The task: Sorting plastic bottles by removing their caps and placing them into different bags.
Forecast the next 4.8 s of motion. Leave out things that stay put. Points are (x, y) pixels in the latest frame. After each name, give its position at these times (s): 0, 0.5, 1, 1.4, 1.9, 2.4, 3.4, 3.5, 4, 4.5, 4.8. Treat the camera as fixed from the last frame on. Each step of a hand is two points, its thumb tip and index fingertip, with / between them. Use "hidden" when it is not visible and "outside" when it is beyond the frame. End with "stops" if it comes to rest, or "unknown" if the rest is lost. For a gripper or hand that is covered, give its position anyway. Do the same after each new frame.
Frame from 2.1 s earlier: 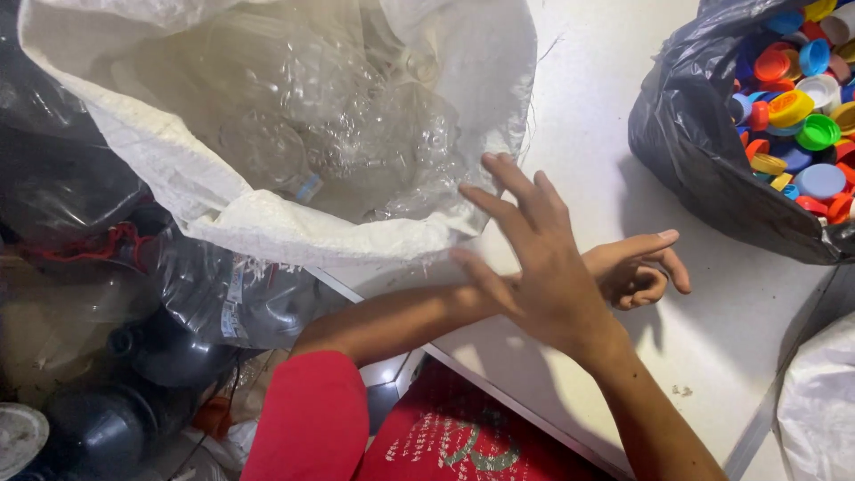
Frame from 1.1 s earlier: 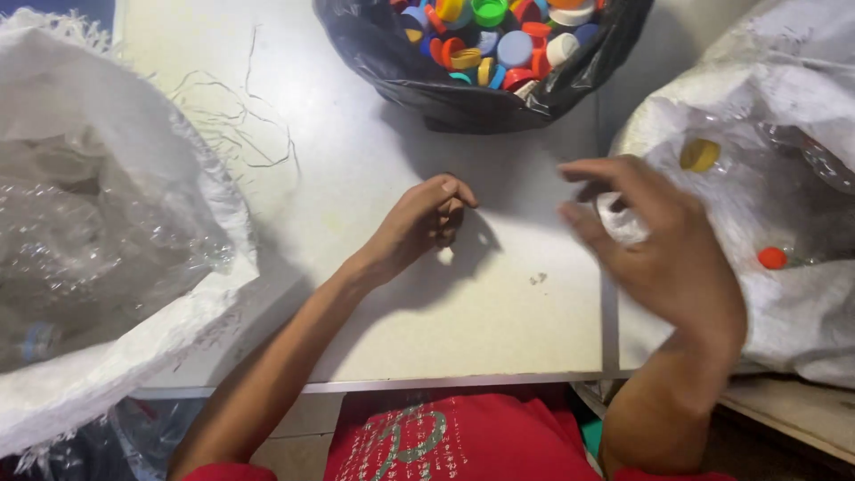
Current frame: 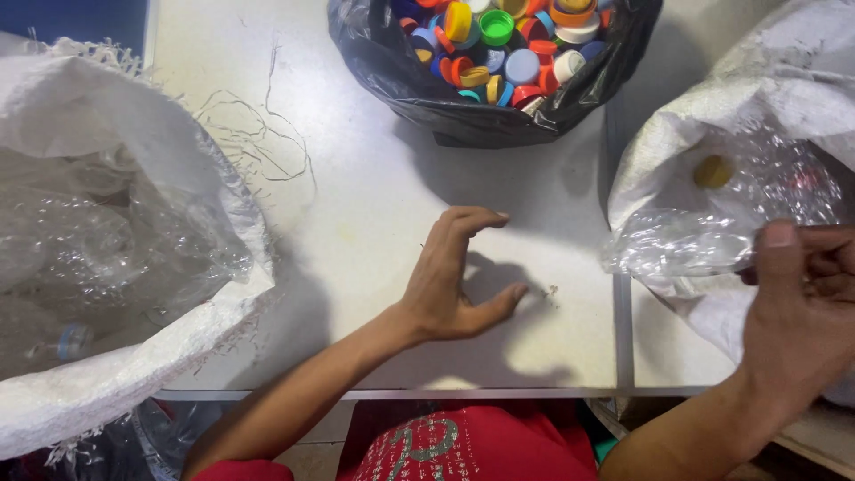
clear plastic bottle: (684, 246) (493, 280) (490, 275) (489, 272) (486, 280) (449, 332) (465, 318) (466, 307) (449, 227) (451, 225) (449, 234)
orange bottle cap: (721, 269) (531, 262) (523, 254) (517, 248) (525, 259) (515, 284) (730, 282) (849, 379) hidden hidden hidden
left hand: (517, 282)/(499, 218) (524, 299)/(519, 251) (517, 295)/(510, 277) (503, 279)/(494, 233) (504, 295)/(510, 254) (505, 308)/(509, 346) (487, 286)/(511, 330) (487, 262)/(519, 299) (440, 199)/(483, 187) (437, 209)/(478, 211) (434, 209)/(452, 246)
right hand: (759, 240)/(767, 257) (508, 254)/(544, 264) (515, 243)/(545, 267) (506, 235)/(535, 268) (514, 256)/(543, 279) (509, 279)/(527, 282) (654, 256)/(693, 241) (652, 221)/(687, 207) (512, 198)/(535, 166) (451, 258)/(442, 266) (452, 280)/(441, 283)

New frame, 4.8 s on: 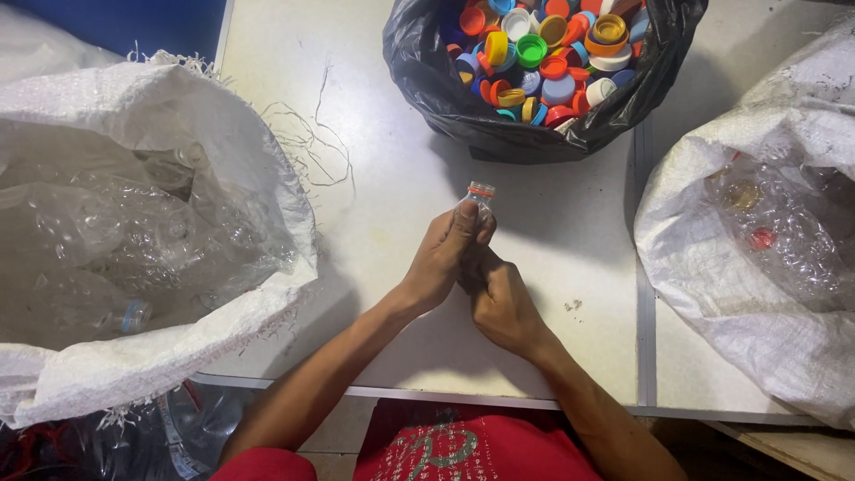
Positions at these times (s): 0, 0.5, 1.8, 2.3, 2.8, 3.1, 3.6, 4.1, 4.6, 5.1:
clear plastic bottle: (477, 234) (459, 241) (462, 239) (458, 233) (406, 238) (262, 206) (151, 220) hidden hidden hidden
left hand: (465, 208)/(479, 246) (427, 182)/(469, 228) (439, 165)/(443, 210) (425, 160)/(443, 202) (398, 156)/(453, 174) (417, 154)/(461, 174) (444, 159)/(471, 183) (455, 165)/(472, 189) (450, 174)/(464, 190) (465, 179)/(477, 198)
right hand: (475, 282)/(464, 283) (470, 276)/(460, 293) (454, 257)/(475, 265) (458, 258)/(472, 269) (445, 256)/(447, 208) (306, 236)/(281, 204) (201, 224)/(122, 219) (214, 232)/(133, 175) (302, 249)/(277, 182) (738, 207)/(771, 193)

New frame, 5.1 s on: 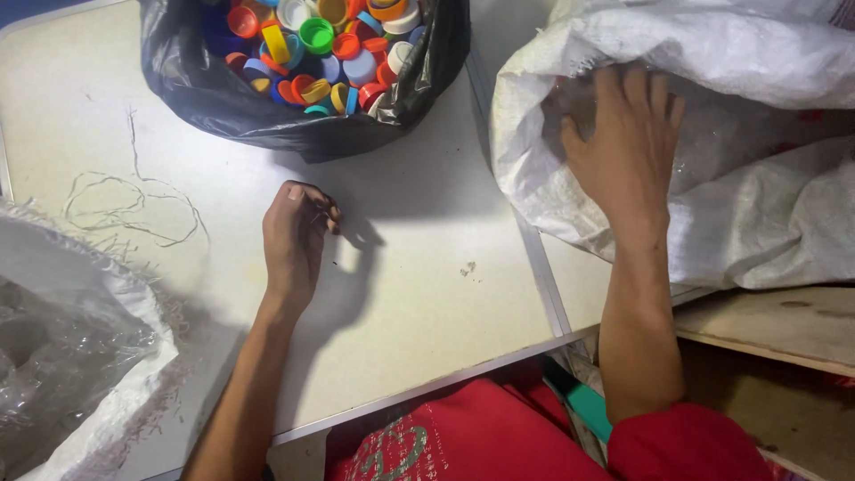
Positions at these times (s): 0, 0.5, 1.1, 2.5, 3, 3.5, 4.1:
clear plastic bottle: hidden (569, 118) (189, 286) (312, 211) (309, 204) (271, 216) (318, 220)
orange bottle cap: hidden (516, 79) (117, 316) hidden hidden hidden hidden
left hand: (296, 189)/(322, 203) (330, 201)/(341, 202) (344, 244)/(295, 198) (312, 288)/(365, 243) (302, 280)/(360, 228) (312, 282)/(332, 254) (368, 293)/(368, 290)
right hand: (561, 120)/(581, 98) (537, 145)/(582, 87) (197, 322)/(157, 261) unknown

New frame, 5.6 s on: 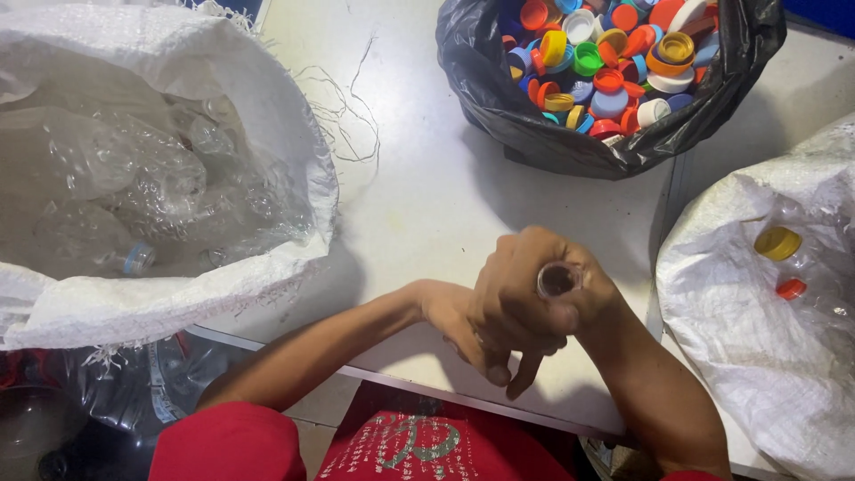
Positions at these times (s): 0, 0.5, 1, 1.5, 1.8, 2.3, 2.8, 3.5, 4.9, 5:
clear plastic bottle: (548, 294) (482, 208) (475, 201) (552, 126) (540, 126) (233, 175) (152, 116) hidden hidden hidden
clear plastic bottle: hidden hidden hidden hidden hidden hidden hidden hidden (781, 303) (695, 288)
orange bottle cap: hidden hidden hidden hidden hidden hidden hidden hidden outside (759, 256)
left hand: (498, 377)/(517, 371) (468, 185)/(475, 161) (486, 196)/(481, 157) (501, 192)/(491, 147) (500, 188)/(482, 163) (489, 183)/(478, 152) (492, 188)/(485, 161) (483, 201)/(479, 174) (529, 225)/(530, 191) (546, 246)/(557, 200)
right hand: (574, 318)/(578, 334) (573, 124)/(547, 184) (562, 120)/(543, 184) (674, 70)/(623, 89) (660, 149)/(627, 119) (262, 176)/(219, 148) (178, 159)/(195, 150) (283, 198)/(227, 154) (797, 293)/(845, 250) (712, 288)/(758, 243)

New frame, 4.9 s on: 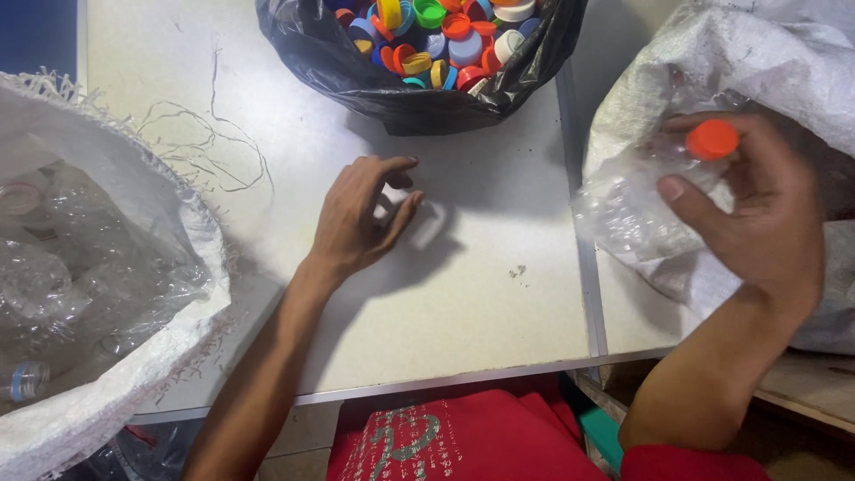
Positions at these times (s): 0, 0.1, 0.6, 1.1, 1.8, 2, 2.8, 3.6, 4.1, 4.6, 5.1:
clear plastic bottle: (644, 198) (568, 211) (446, 276) (443, 281) (420, 232) (391, 220) (337, 195) (384, 258) (370, 202) (455, 169) (434, 286)
orange bottle cap: (712, 139) (618, 161) (479, 219) (486, 232) (461, 108) (452, 66) stops
left hand: (420, 201)/(409, 167) (434, 216)/(429, 169) (458, 283)/(474, 206) (456, 287)/(473, 250) (431, 240)/(437, 200) (406, 220)/(413, 184) (270, 160)/(321, 145) (404, 250)/(406, 253) (370, 148)/(379, 179) (404, 196)/(419, 194) (429, 213)/(428, 220)
right hand: (653, 184)/(677, 131) (582, 205)/(604, 150) (461, 249)/(461, 210) (464, 244)/(469, 223) (492, 88)/outside (432, 181)/(458, 122) (393, 242)/(373, 217) (412, 321)/(377, 289) (400, 274)/(399, 271) (472, 228)/(446, 264) (445, 324)/(423, 360)

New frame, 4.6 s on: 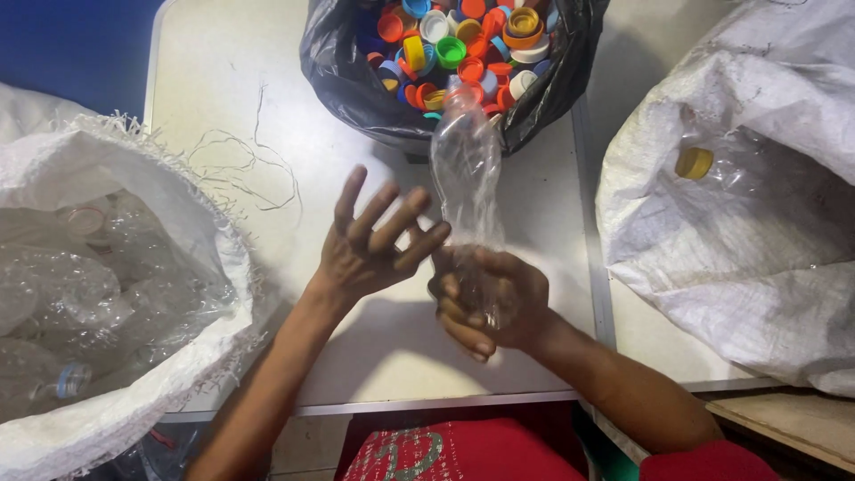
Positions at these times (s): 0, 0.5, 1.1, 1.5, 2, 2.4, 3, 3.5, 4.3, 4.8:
clear plastic bottle: (469, 194) (446, 306) (451, 236) (447, 262) (476, 309) (460, 200) (265, 272) outside (66, 400) (12, 480)
left hand: (421, 216)/(434, 216) (444, 235)/(442, 242) (422, 234)/(426, 210) (454, 298)/(462, 312) (464, 360)/(444, 373) (441, 218)/(426, 197) (398, 181)/(394, 171) (393, 181)/(402, 175) outside outside
right hand: (485, 251)/(458, 285) (455, 344)/(433, 378) (476, 260)/(464, 206) (448, 226)/(438, 210) (444, 254)/(445, 263) (483, 231)/(473, 185) (310, 275)/(304, 213) (34, 410)/outside (164, 400)/(93, 374) (132, 466)/(53, 447)

